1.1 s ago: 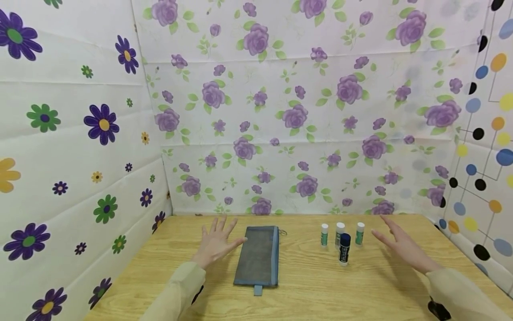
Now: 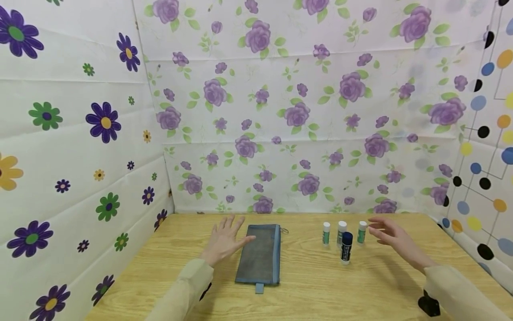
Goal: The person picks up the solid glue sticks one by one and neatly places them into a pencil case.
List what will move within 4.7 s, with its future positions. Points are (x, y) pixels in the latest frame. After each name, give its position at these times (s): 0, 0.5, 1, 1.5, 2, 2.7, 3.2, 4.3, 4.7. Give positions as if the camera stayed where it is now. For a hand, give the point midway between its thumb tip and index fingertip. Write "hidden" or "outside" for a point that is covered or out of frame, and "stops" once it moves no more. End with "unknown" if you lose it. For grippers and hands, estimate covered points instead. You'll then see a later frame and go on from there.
left hand: (246, 225) (250, 227) (257, 228) (264, 227) (270, 229) (276, 236) (277, 240) (273, 245) (272, 243)
right hand: (364, 222) (360, 225) (357, 227) (353, 228) (350, 231) (346, 234) (344, 236) stops

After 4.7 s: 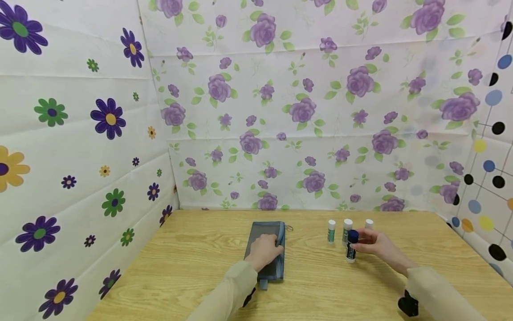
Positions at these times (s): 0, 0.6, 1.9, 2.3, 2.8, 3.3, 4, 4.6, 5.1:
dark blue glue stick: (352, 246) (351, 244) (326, 239) (316, 236) (308, 235) (301, 234) (292, 238) (286, 242) (284, 246)
right hand: (347, 237) (348, 233) (323, 228) (312, 225) (304, 225) (298, 223) (290, 227) (283, 231) (280, 235)

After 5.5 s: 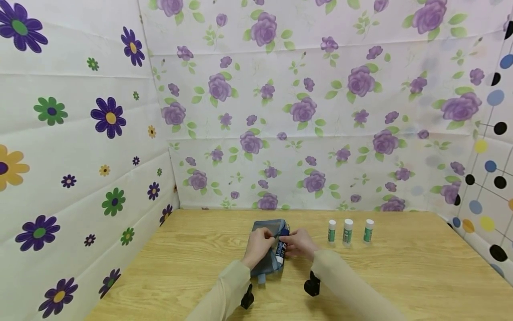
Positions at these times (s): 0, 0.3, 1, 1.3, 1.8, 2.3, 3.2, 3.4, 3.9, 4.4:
right hand: (278, 237) (277, 239) (275, 242) (276, 241) (280, 235) (287, 230) (304, 224) (307, 223) (318, 215) (326, 208)

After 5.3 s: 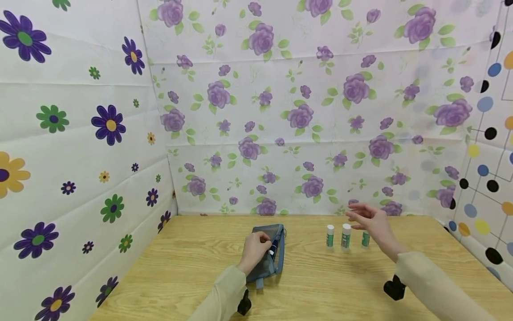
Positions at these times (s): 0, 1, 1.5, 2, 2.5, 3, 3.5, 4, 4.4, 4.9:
right hand: (343, 209) (360, 209) (365, 213) (365, 218) (363, 221) (361, 224) stops

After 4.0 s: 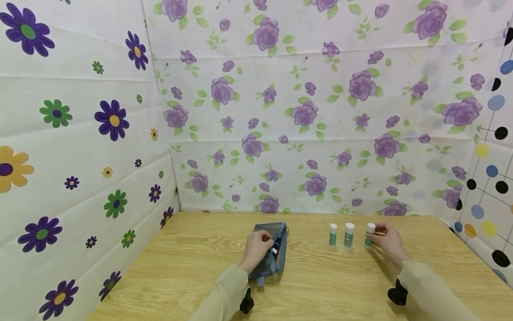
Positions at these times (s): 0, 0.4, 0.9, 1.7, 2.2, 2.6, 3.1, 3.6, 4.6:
green and white glue stick: (370, 235) (370, 235) (372, 234) (372, 232) (371, 234) (368, 234) (361, 233) (351, 236) (332, 238)
right hand: (363, 228) (363, 227) (365, 225) (364, 224) (365, 226) (362, 226) (355, 225) (346, 227) (327, 231)

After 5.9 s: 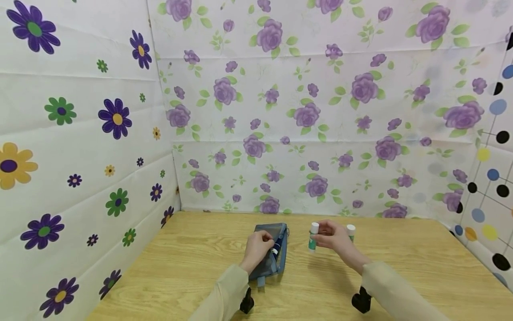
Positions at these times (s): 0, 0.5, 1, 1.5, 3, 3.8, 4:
green and white glue stick: (313, 236) (308, 236) (301, 238) (294, 242) (284, 249) (279, 251) (279, 251)
right hand: (309, 229) (304, 228) (298, 231) (291, 232) (280, 241) (277, 244) (277, 244)

